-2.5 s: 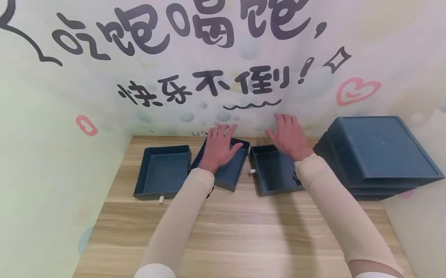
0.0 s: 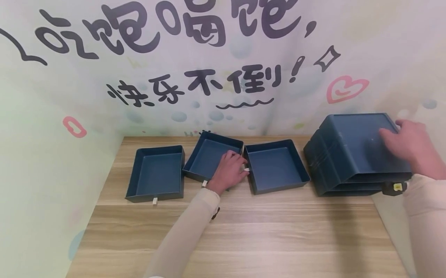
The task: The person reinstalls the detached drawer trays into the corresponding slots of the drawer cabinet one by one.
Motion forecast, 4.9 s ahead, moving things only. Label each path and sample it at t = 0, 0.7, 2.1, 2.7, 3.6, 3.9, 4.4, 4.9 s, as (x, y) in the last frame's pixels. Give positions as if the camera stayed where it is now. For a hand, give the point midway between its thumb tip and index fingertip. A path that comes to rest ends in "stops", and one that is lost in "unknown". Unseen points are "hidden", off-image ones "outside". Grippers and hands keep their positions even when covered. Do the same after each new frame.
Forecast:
right hand: (391, 125) (400, 138) (397, 142) (395, 143) (394, 144) stops

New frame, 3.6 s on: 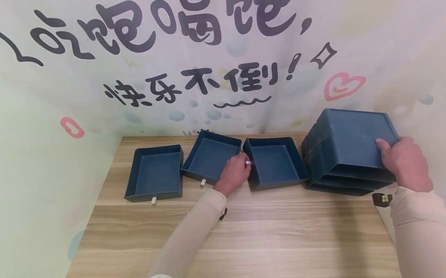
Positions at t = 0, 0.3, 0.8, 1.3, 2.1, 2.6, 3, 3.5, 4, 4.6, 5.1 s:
dark blue drawer cabinet: (352, 150) (352, 150) (352, 150) (351, 150) (351, 150) (351, 150) (349, 149) (347, 148) (346, 147) (343, 145) (340, 143)
blue drawer tray with white tab: (275, 163) (275, 162) (273, 161) (273, 161) (270, 157) (268, 157) (267, 157) (267, 157) (266, 159) (266, 160) (268, 164)
left hand: (248, 163) (248, 162) (246, 158) (245, 157) (239, 154) (236, 156) (234, 156) (233, 157) (232, 159) (232, 162) (235, 166)
right hand: (391, 141) (392, 142) (392, 143) (392, 143) (393, 143) (391, 142) (390, 141) (383, 136) (380, 135) (377, 137) (372, 136)

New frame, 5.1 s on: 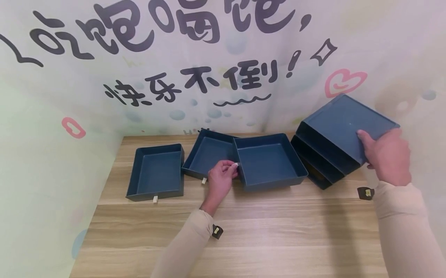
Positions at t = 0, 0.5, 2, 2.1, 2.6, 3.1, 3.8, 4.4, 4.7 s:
blue drawer tray with white tab: (268, 162) (272, 166) (277, 170) (277, 170) (278, 172) (279, 172) (282, 172) (284, 171) (285, 171)
left hand: (235, 164) (239, 169) (245, 175) (245, 175) (248, 177) (249, 176) (253, 175) (257, 174) (259, 173)
right hand: (373, 133) (371, 134) (391, 130) stops

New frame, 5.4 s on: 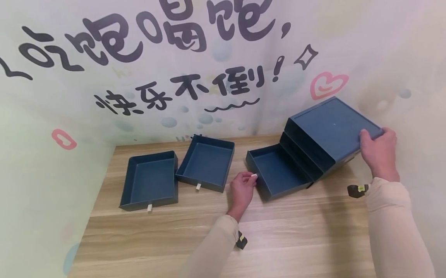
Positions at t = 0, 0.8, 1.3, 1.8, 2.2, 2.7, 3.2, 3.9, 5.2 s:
blue drawer tray with white tab: (277, 171) (280, 171) (281, 171) (283, 170) (285, 170) (287, 170) (288, 169) (288, 167) (291, 165)
left hand: (255, 175) (262, 176) (266, 176) (269, 174) (271, 174) (274, 173) (278, 171) (280, 169) (284, 168)

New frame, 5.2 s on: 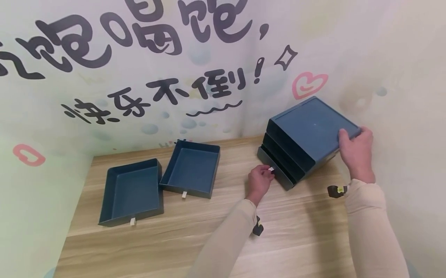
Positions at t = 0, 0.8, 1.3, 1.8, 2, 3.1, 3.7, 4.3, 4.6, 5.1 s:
left hand: (270, 169) (274, 171) (271, 169) (257, 166) (249, 166) (182, 193) stops

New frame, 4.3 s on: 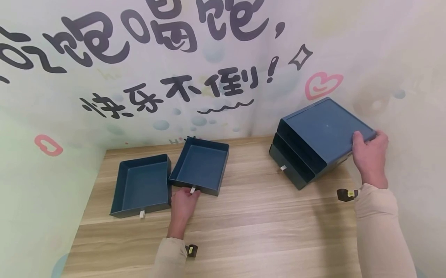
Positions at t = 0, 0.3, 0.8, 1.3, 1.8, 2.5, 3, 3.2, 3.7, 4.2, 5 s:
blue drawer tray with white tab: (199, 165) (199, 165) (199, 165) (199, 165) (203, 167) (209, 168) (217, 162) (222, 162) (239, 160) (257, 162) (264, 161)
left hand: (194, 191) (194, 191) (192, 189) (191, 188) (188, 187) (188, 184) (194, 180) (197, 179) (210, 176) (225, 174) (231, 171)

